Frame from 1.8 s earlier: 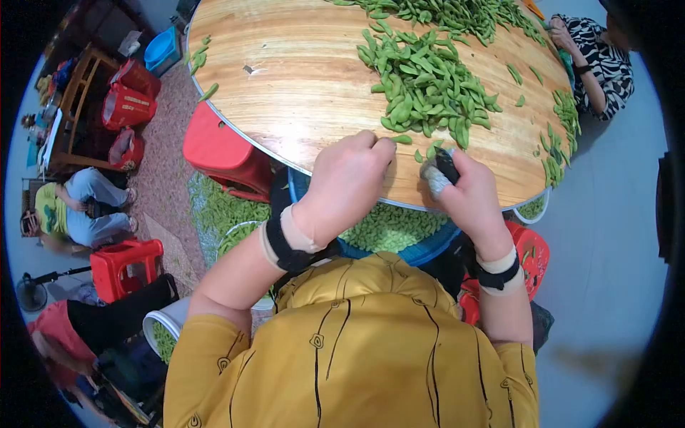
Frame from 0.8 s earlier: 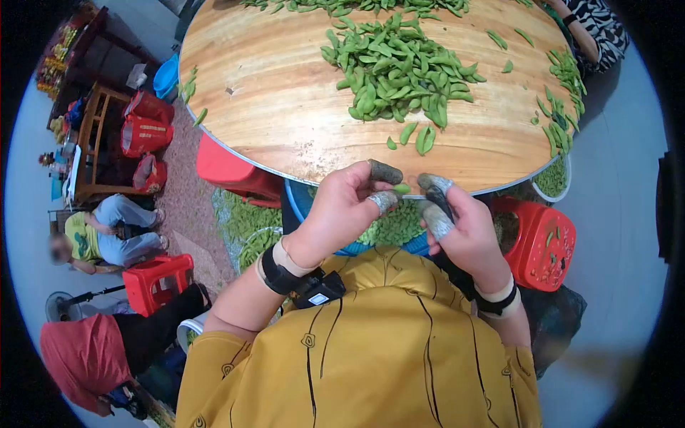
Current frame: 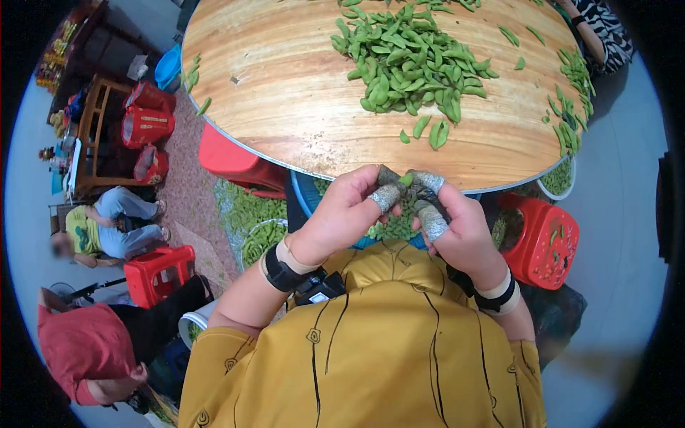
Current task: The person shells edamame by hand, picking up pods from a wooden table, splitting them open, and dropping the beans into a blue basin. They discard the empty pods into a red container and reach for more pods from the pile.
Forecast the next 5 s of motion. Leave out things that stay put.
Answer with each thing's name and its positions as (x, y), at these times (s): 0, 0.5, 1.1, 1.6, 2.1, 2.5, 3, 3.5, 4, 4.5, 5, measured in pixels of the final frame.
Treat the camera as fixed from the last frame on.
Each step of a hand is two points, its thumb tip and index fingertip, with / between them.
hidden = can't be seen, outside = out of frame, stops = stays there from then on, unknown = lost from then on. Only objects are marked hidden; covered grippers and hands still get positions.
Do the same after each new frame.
small black knife: (430, 199) (429, 194) (431, 202) (394, 220) (402, 173) (537, 236) (457, 179) (445, 216) (444, 197) (460, 245) (434, 202)
green edamame pod: (406, 180) (409, 183) (410, 203) hidden hidden hidden hidden hidden hidden hidden hidden
green edamame pod: (421, 126) (421, 126) (421, 126) (421, 126) (421, 126) (431, 127) (417, 145) (400, 166) (417, 177) (420, 184) (411, 186)
left hand: (395, 193)/(403, 192) (394, 196)/(400, 187) (389, 198)/(401, 206) (352, 239)/(349, 241) (371, 183)/(370, 169) (407, 142)/(409, 132) (406, 193)/(413, 185) (403, 183)/(411, 186) (399, 198)/(407, 190) (403, 195)/(414, 203) (397, 194)/(403, 198)
right hand: (425, 215)/(411, 185) (430, 213)/(410, 183) (414, 217)/(410, 200) (409, 224)/(406, 216) (414, 187)/(413, 175) (533, 246)/(539, 230) (439, 190)/(442, 174) (429, 212)/(425, 198) (443, 215)/(424, 177) (438, 198)/(417, 185) (427, 207)/(413, 189)

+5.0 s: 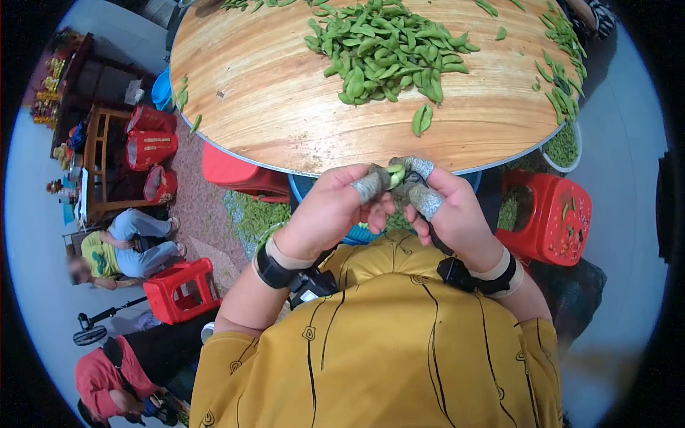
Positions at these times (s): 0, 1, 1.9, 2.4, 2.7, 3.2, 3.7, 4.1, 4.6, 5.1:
small black knife: (420, 186) (411, 202) (455, 194) (462, 200) (446, 215) (444, 177) (465, 228) (443, 226) (444, 184) (418, 199)
green edamame pod: (396, 173) (376, 209) hidden hidden hidden hidden hidden hidden hidden hidden
green edamame pod: (417, 120) (417, 120) (410, 117) (427, 176) (405, 150) (419, 162) (423, 173) (406, 172) (407, 176) (391, 199)
left hand: (380, 183)/(387, 186) (351, 221)/(356, 226) (395, 127)/(394, 117) (416, 184)/(429, 166) (413, 166)/(417, 145) (399, 183)/(411, 179) (404, 185)/(407, 186) (387, 185)/(392, 164) (392, 188)/(401, 193) (367, 212)/(372, 211)
right hand: (413, 192)/(396, 175) (406, 212)/(410, 198) (448, 202)/(459, 195) (444, 172)/(431, 171) (429, 178)/(411, 172) (443, 196)/(422, 159) (438, 185)/(416, 168) (424, 190)/(402, 167) (428, 188)/(420, 165) (423, 212)/(428, 199)

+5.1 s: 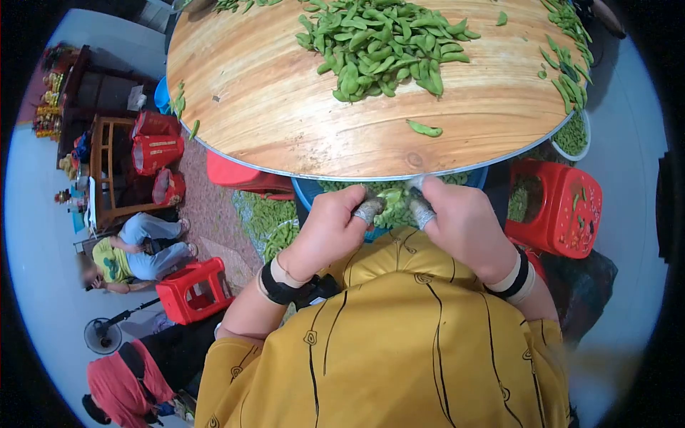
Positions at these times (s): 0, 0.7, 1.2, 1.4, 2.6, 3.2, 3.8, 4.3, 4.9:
small black knife: (420, 199) (434, 176) (448, 181) (459, 169) (435, 193) (399, 208) (397, 108) (445, 118) (446, 139)
green edamame pod: (425, 129) (425, 129) (418, 157) (415, 166) (405, 186) hidden hidden hidden hidden
green edamame pod: hidden hidden hidden hidden hidden hidden hidden (402, 114) (415, 149)
left hand: (367, 214)/(372, 213) (309, 250)/(300, 241) (407, 185)/(411, 175) (404, 177)/(412, 185) (380, 182)/(398, 187) (347, 244)/(338, 235) (358, 211)/(354, 202) (382, 135)/(388, 115) (397, 175)/(406, 167)
right hand: (425, 212)/(429, 199) (421, 186)/(423, 166) (441, 188)/(434, 163) (442, 180)/(436, 152) (418, 205)/(404, 184) (408, 215)/(409, 207) (401, 114)/(401, 105) (434, 128)/(444, 123) (434, 158)/(422, 149)

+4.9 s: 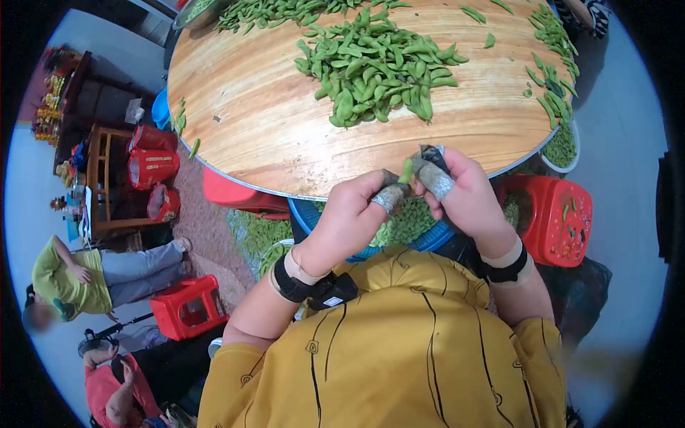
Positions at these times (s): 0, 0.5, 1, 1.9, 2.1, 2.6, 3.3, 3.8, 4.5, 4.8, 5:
small black knife: (435, 162) (431, 183) (445, 239) (426, 204) (411, 214) (415, 223) (438, 121) (440, 129) (426, 133) (440, 154) (444, 153)
green edamame pod: (406, 171) (406, 174) (403, 189) (395, 221) (376, 203) (379, 237) hidden hidden hidden hidden hidden
green edamame pod: hidden hidden hidden hidden hidden hidden hidden hidden (407, 122) (409, 144) (410, 161)
long green edamame pod: hidden hidden hidden hidden hidden hidden hidden hidden (424, 105) (422, 134) (422, 134)
left hand: (389, 195)/(398, 188) (385, 190)/(394, 181) (392, 205)/(391, 196) (380, 237)/(391, 240) (358, 217)/(361, 220) (365, 254)/(361, 254) (372, 203)/(380, 194) (380, 192)/(392, 184) (380, 189)/(392, 179) (377, 179)/(399, 149) (381, 174)/(392, 151)
right hand: (424, 179)/(412, 171) (428, 201)/(404, 171) (418, 201)/(397, 179) (407, 226)/(416, 203) (407, 231)/(411, 214) (401, 243)/(398, 234) (434, 131)/(439, 122) (435, 136)/(445, 128) (425, 140)/(433, 129) (427, 164)/(431, 148) (426, 167)/(424, 150)

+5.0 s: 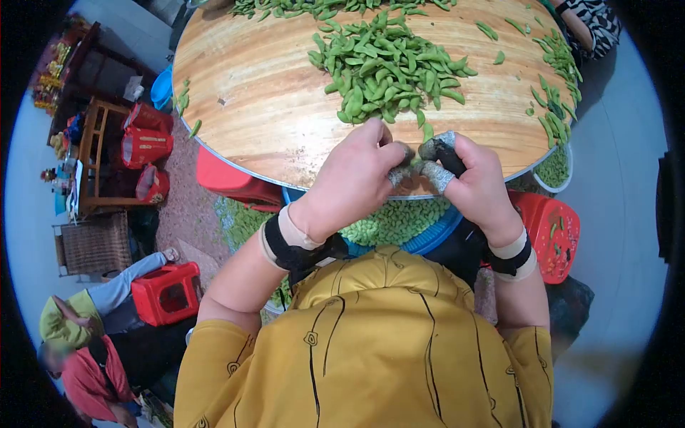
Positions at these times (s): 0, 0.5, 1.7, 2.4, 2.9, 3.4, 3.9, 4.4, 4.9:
small black knife: (448, 158) (434, 183) (393, 239) (400, 218) (430, 240) (426, 226) (421, 213) (440, 143) (419, 199)
green edamame pod: (415, 163) (409, 164) (364, 235) (368, 189) (409, 225) (416, 225) (400, 213) hidden hidden
long green edamame pod: (427, 133) (427, 133) (427, 133) (427, 133) (427, 133) (427, 133) (427, 133) (428, 135) (398, 174)
left hand: (386, 173)/(398, 151) (398, 185)/(408, 181) (352, 232)/(353, 243) (364, 210)/(381, 200) (394, 241)/(411, 230) (392, 222)/(406, 222) (390, 214)/(393, 222) (285, 255)/(281, 246) (391, 195)/(403, 200)
right hand: (431, 170)/(430, 154) (426, 196)/(411, 162) (385, 243)/(375, 225) (385, 233)/(376, 224) (429, 258)/(412, 228) (425, 245)/(408, 217) (414, 224)/(416, 211) (427, 153)/(446, 139) (400, 211)/(410, 187)

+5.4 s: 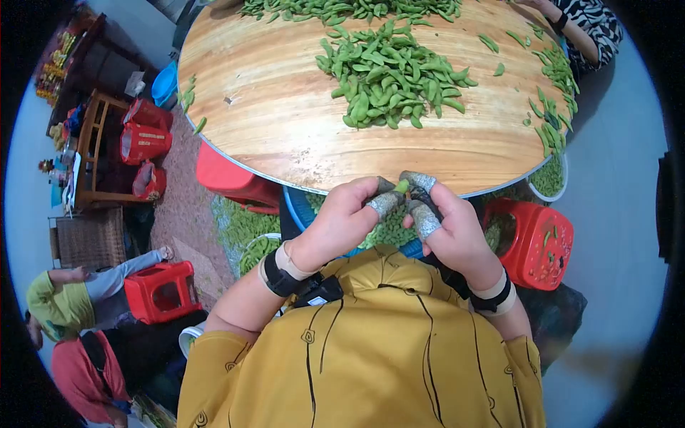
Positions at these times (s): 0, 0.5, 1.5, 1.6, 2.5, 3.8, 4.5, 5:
small black knife: (424, 201) (425, 199) (426, 196) (428, 199) (406, 200) hidden hidden hidden
long green edamame pod: (401, 187) (406, 194) (395, 190) (391, 192) (383, 210) hidden hidden hidden
left hand: (389, 200)/(398, 197) (390, 198)/(392, 196) (379, 202)/(397, 198) (378, 209)/(395, 203) (378, 223)/(391, 223) (353, 220)/(358, 210) (347, 238)/(349, 235) (346, 234)/(351, 228)
right hand: (419, 214)/(406, 183) (423, 210)/(403, 184) (416, 208)/(405, 186) (416, 210)/(410, 191) (388, 216)/(388, 212) (590, 127)/(584, 128) (509, 294)/(506, 295) unknown

